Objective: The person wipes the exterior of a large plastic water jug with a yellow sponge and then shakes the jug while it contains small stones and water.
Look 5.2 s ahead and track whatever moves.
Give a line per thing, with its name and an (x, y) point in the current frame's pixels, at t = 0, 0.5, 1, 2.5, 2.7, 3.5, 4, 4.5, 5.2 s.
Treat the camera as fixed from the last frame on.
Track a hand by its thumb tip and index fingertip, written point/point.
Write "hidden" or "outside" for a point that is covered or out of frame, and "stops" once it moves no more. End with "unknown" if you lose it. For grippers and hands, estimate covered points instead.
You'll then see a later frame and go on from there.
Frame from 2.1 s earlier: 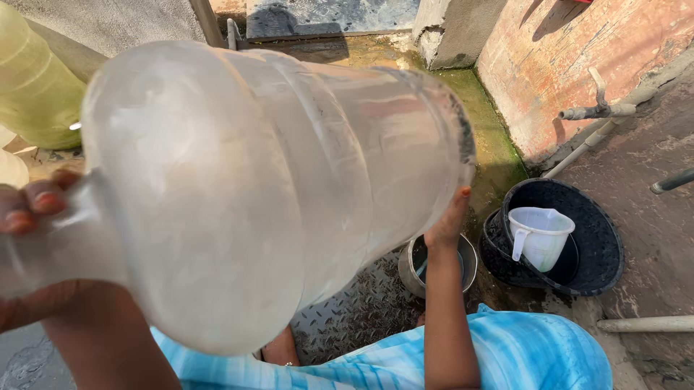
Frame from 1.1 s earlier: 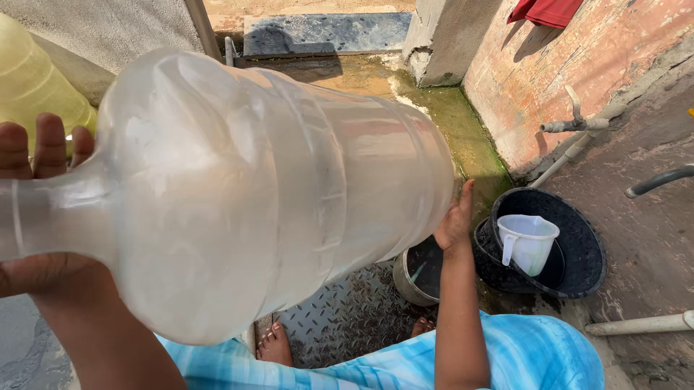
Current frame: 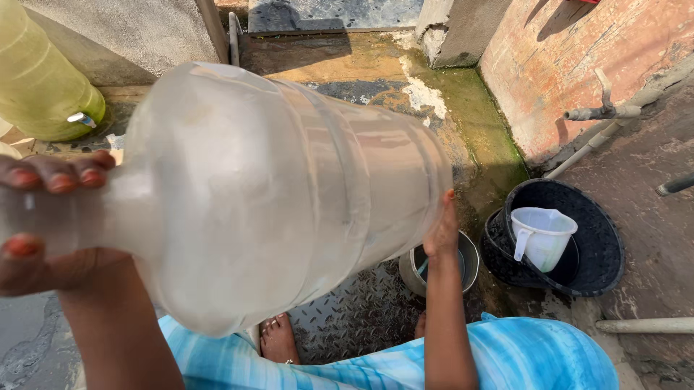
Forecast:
large clear plastic water jug: (282, 195) (281, 215) (334, 130) (358, 230) (359, 188) (362, 230) (395, 158) (363, 216) (369, 156)
left hand: (102, 199)/(93, 169) (161, 154)/(127, 127) (111, 163)/(131, 149) (226, 170)/(215, 191) (212, 156)/(205, 165) (232, 182)/(226, 207) (148, 145)/(149, 150) (229, 177)/(223, 200) (179, 146)/(197, 166)
right hand: (448, 201)/(435, 184) (394, 212)/(386, 215) (525, 195)/(547, 91) (480, 187)/(481, 190) (492, 175)/(493, 176) (473, 184)/(470, 198) (595, 188)/(554, 146) (477, 179)/(470, 186) (566, 165)/(521, 144)

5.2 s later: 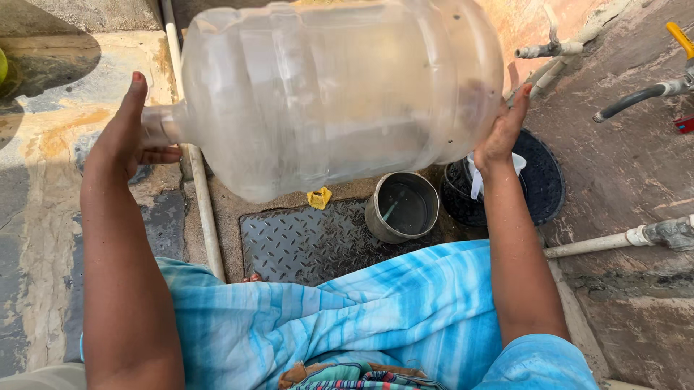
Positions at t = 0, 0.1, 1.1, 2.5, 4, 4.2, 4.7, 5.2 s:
large clear plastic water jug: (336, 95) (336, 161) (352, 171) (369, 70) (331, 172) (326, 89) (334, 84) (341, 49)
left hand: (135, 89)/(157, 114) (181, 115)/(186, 164) (212, 125)/(210, 167) (103, 75)/(102, 76) (187, 123)/(183, 155) (145, 98)/(140, 94) (136, 90)/(150, 104) (126, 86)/(116, 75)
right hand: (520, 93)/(481, 80) (453, 114)/(446, 120) (448, 125)/(453, 141) (566, 98)/(543, 53) (434, 124)/(430, 136) (477, 106)/(471, 87) (517, 94)/(493, 73) (525, 101)/(512, 68)

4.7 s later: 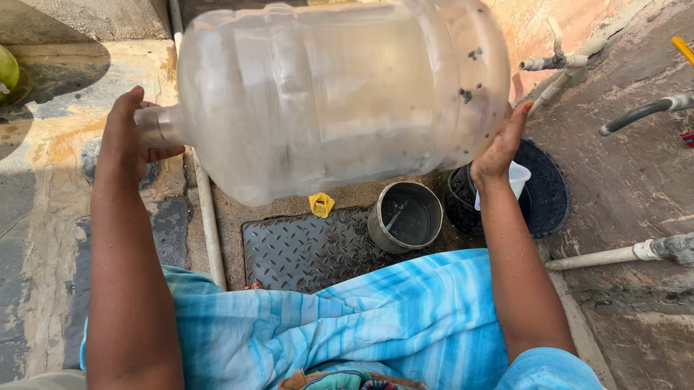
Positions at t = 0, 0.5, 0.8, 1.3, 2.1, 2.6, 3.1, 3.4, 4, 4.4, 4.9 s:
large clear plastic water jug: (338, 97) (345, 65) (354, 85) (330, 140) (337, 182) (352, 94) (334, 176) (342, 64) (339, 173) (358, 65) (334, 138)
left hand: (141, 103)/(155, 116) (132, 99)/(123, 89) (125, 88)/(133, 99) (161, 114)/(163, 123) (197, 137)/(192, 169) (116, 94)/(127, 98) (181, 127)/(181, 159) (101, 106)/(83, 84) (182, 119)/(191, 156) (111, 91)/(108, 81) (164, 103)/(176, 137)
right hand: (522, 110)/(497, 88) (529, 118)/(517, 84) (534, 124)/(507, 94) (454, 132)/(448, 125) (443, 134)/(437, 149) (537, 122)/(509, 89) (441, 132)/(439, 139) (561, 118)/(526, 85) (447, 133)/(438, 140) (562, 117)/(537, 78) (477, 117)/(456, 116)

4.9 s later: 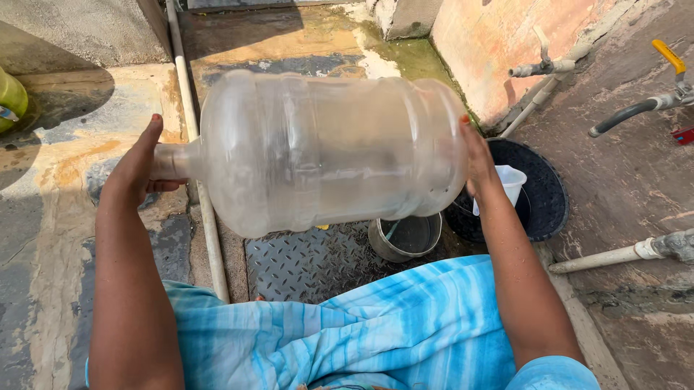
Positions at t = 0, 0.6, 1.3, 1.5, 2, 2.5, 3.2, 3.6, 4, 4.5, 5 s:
large clear plastic water jug: (329, 152) (350, 97) (328, 161) (332, 83) (332, 156) (337, 78) (337, 189) (357, 102) (331, 143) (309, 80) (265, 125)
left hand: (160, 125)/(173, 157) (89, 105)/(87, 96) (168, 140)/(162, 158) (84, 133)/(73, 116) (163, 141)/(169, 164) (97, 133)/(87, 108) (200, 153)/(188, 187) (122, 118)/(112, 106) (147, 122)/(167, 151) (67, 115)/(73, 96) outside
right hand: (468, 126)/(448, 126) (558, 122)/(524, 85) (451, 142)/(444, 142) (542, 133)/(515, 97) (481, 133)/(451, 133) (553, 133)/(519, 98) (443, 145)/(441, 155) (529, 139)/(507, 110) (485, 136)/(460, 128) (508, 144)/(500, 102) (439, 154)/(419, 148)

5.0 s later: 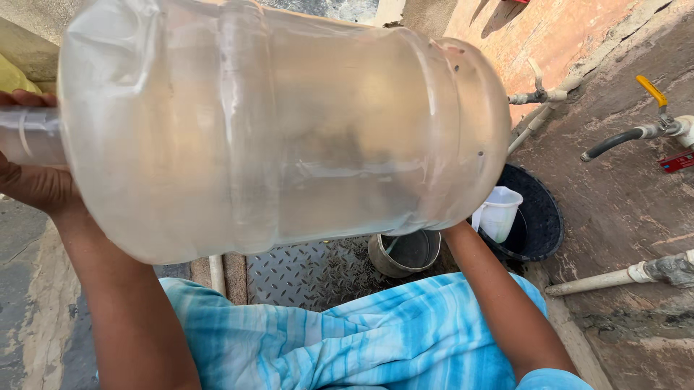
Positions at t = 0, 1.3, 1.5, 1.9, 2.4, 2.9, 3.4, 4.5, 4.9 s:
large clear plastic water jug: (280, 130) (363, 53) (343, 126) (313, 150) (350, 92) (326, 153) (345, 108) (326, 191) (309, 60)
left hand: (19, 99)/outside (88, 142)/(35, 69) (216, 149)/(186, 87) (204, 130)/(187, 108) (253, 178)/(161, 52) (223, 135)/(206, 139) (212, 130)/(194, 91) (245, 142)/(220, 157) (161, 113)/(123, 66)
right hand: (444, 164)/(424, 157) (537, 85)/(553, 53) (491, 142)/(473, 141) (459, 156)/(444, 170) (516, 114)/(480, 104) (478, 140)/(465, 153) (525, 124)/(516, 122) (458, 165)/(448, 193) (540, 104)/(515, 88)

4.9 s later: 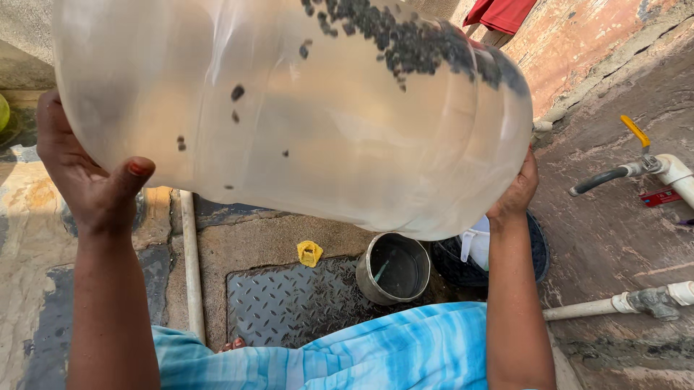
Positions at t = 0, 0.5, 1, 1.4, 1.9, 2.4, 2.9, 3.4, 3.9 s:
large clear plastic water jug: (298, 103) (284, 232) (331, 142) (307, 196) (315, 124) (308, 221) (310, 133) (298, 175) (328, 135)
left hand: (137, 160)/(101, 109) (205, 183)/(173, 200) (107, 193)/(99, 103) (208, 168)/(190, 174) (133, 188)/(101, 109) (175, 155)/(186, 182) (179, 169)/(121, 115) (160, 165)/(137, 165) (172, 181)/(119, 131)
right hand: (527, 149)/(503, 132) (440, 201)/(420, 239) (578, 160)/(537, 147) (455, 184)/(441, 205) (544, 151)/(508, 143) (441, 193)/(433, 214) (496, 160)/(470, 149) (446, 174)/(438, 181) (466, 147)/(437, 158)

